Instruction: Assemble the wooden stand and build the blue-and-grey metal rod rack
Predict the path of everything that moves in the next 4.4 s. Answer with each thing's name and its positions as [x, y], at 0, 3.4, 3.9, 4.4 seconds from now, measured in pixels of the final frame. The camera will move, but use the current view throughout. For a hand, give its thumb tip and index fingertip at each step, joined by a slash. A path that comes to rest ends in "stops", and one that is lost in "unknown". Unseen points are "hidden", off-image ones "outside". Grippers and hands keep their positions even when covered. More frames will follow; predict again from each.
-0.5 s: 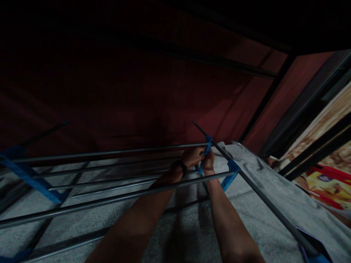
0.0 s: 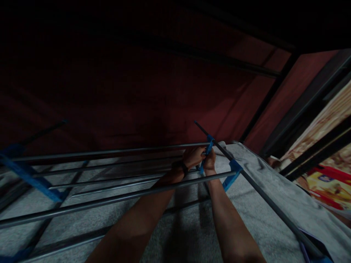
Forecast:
blue-and-grey metal rod rack: [151, 179] [141, 179] [143, 180] [146, 181]
left hand: [204, 157]/[207, 154] [178, 176]/[180, 176] [181, 174]/[187, 171] [180, 173]/[188, 167]
right hand: [211, 147]/[206, 151] [200, 175]/[198, 169] unknown

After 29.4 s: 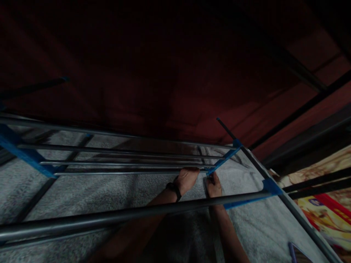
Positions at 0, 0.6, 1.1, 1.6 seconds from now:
thin grey metal rod: [137, 172] [136, 172] [135, 174] [129, 175]
left hand: [193, 174]/[198, 176] [197, 173]/[201, 173] [196, 177]/[207, 173] [193, 175]/[200, 175]
right hand: [209, 180]/[211, 171] [208, 180]/[210, 172] [212, 173]/[210, 170] unknown

